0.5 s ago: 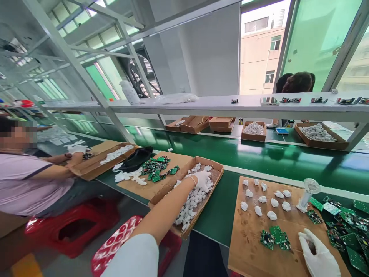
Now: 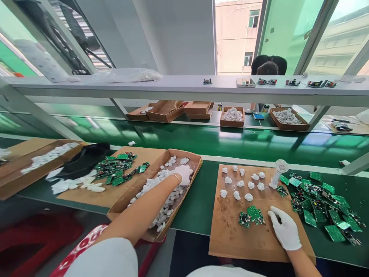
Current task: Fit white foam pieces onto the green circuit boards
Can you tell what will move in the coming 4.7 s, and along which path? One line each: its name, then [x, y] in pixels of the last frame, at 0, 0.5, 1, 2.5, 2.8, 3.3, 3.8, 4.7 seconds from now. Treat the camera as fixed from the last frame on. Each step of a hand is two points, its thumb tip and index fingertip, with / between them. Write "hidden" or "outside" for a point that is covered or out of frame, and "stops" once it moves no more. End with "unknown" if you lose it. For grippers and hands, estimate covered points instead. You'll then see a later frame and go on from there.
handful of white foam pieces: [187, 176] [186, 176] [179, 170] [222, 181] [243, 185] [240, 188] [228, 173] [230, 176]
left hand: [193, 178]/[192, 174] [191, 175]/[191, 171] [188, 171]/[187, 167] [221, 185]/[224, 178] [247, 189]/[245, 177] [243, 193]/[243, 183] [230, 177]/[228, 172] [233, 179]/[231, 174]
right hand: [271, 213]/[270, 210] [272, 213]/[271, 210] [272, 212]/[272, 209] [259, 196]/[260, 184] [249, 187]/[248, 176] [246, 188]/[249, 183] [256, 177]/[260, 173] [255, 174]/[254, 168]

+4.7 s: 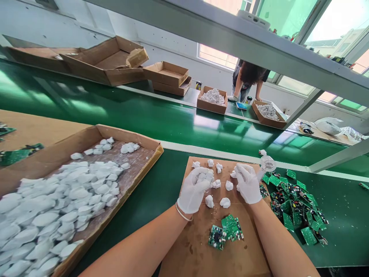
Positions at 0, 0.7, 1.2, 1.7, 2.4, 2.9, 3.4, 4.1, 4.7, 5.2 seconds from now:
handful of white foam pieces: [205, 178] [213, 181] [223, 194] [221, 191] [212, 183] [210, 177] [208, 176] [212, 178] [223, 196] [221, 189]
left hand: [209, 182]/[206, 175] [218, 191]/[217, 172] [217, 198]/[227, 186] [220, 196]/[225, 182] [220, 187]/[216, 179] [213, 178]/[210, 172] [211, 176]/[208, 171] [214, 176]/[213, 174] [224, 199]/[225, 188] [225, 195]/[221, 183]
right hand: [237, 173]/[236, 165] [231, 183]/[228, 171] [222, 199]/[225, 185] [228, 191]/[229, 181] [238, 182]/[235, 174] [244, 179]/[243, 177] unknown

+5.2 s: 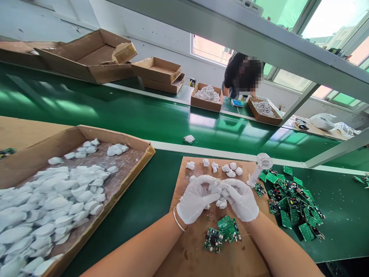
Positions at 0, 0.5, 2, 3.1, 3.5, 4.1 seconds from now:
handful of white foam pieces: [216, 189] [215, 185] [207, 178] [219, 198] [194, 178] hidden
left hand: [220, 195]/[216, 184] [220, 194]/[216, 179] [211, 179]/[208, 171] [224, 200]/[224, 197] [199, 170]/[196, 175] [189, 160]/[179, 154]
right hand: [225, 186]/[223, 184] [231, 185]/[233, 179] [225, 203]/[236, 201] [220, 204]/[225, 194] [233, 188]/[230, 186] [244, 171]/[243, 168]

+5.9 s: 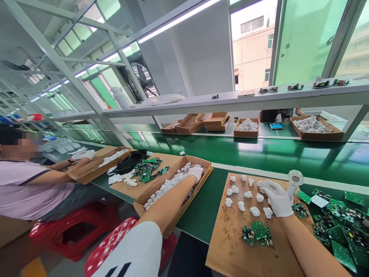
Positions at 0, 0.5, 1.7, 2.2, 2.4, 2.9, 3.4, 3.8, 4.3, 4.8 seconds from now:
green circuit board: [248, 235] [248, 235] [248, 235] [248, 235] [248, 235] [247, 235] [244, 191] [244, 197] stops
left hand: [210, 170]/[207, 167] [230, 195]/[227, 186] unknown
right hand: [264, 187]/[265, 181] [240, 203]/[237, 189] [290, 218]/[294, 213] [298, 217]/[302, 213] [304, 217]/[313, 212] [292, 217]/[296, 208] [259, 207]/[260, 193] [255, 195]/[254, 193] stops

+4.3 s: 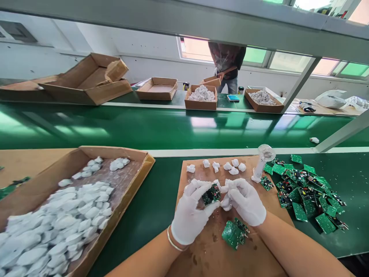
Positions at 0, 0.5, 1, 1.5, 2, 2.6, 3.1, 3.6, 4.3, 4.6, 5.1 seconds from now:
green circuit board: [211, 195] [211, 196] [213, 196] [216, 202] [214, 212] [216, 218] [217, 211] [220, 213] [221, 219] [221, 221] [218, 224]
white foam piece: [229, 186] [235, 191] [230, 197] [226, 201] [224, 206] [225, 209] [223, 209] [226, 209] [227, 216] [228, 218] [222, 224]
left hand: [215, 199]/[214, 185] [217, 201]/[212, 186] [219, 202]/[214, 187] [222, 208]/[221, 187] [224, 212]/[223, 196] [235, 232]/[226, 198] [226, 215]/[225, 194] [228, 217]/[225, 197] [231, 220]/[235, 199] [232, 224]/[234, 204] [230, 242]/[232, 204]
right hand: [230, 190]/[228, 188] [227, 189]/[229, 183] [229, 190]/[226, 179] [225, 198]/[223, 194] [223, 204]/[220, 194] [218, 208]/[220, 204] [221, 208]/[225, 211] [221, 202]/[219, 211] [220, 202]/[224, 213] [224, 199]/[227, 214] [223, 229]/[217, 222]

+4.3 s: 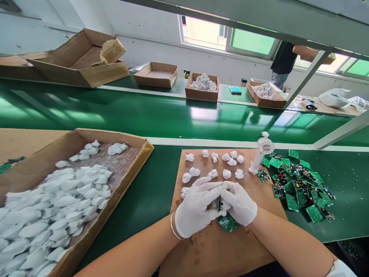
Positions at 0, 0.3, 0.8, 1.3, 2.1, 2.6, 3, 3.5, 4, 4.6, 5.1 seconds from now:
green circuit board: [218, 204] [218, 205] [215, 208] [215, 214] [221, 214] [213, 212] [214, 205] [213, 198] [219, 196] [221, 204] [221, 198]
white foam piece: [224, 202] [224, 204] [219, 209] [221, 219] [220, 216] [220, 215] [216, 207] [217, 197] [215, 197] [214, 206] [214, 198]
left hand: [227, 206]/[232, 187] [228, 209]/[231, 192] [225, 225]/[229, 191] [229, 234]/[232, 201] [230, 223]/[230, 207] [228, 223]/[227, 201] [223, 233]/[223, 192] [220, 210]/[224, 178] [225, 205]/[224, 183] [228, 222]/[229, 191] [218, 203]/[225, 183]
right hand: [218, 189]/[221, 200] [222, 187]/[224, 201] [219, 213]/[214, 207] [217, 217]/[220, 220] [217, 235]/[210, 222] [225, 212]/[219, 222] [219, 214]/[216, 214] [222, 197]/[217, 197] [220, 201]/[218, 194] [221, 214]/[219, 208] [220, 214]/[220, 201]

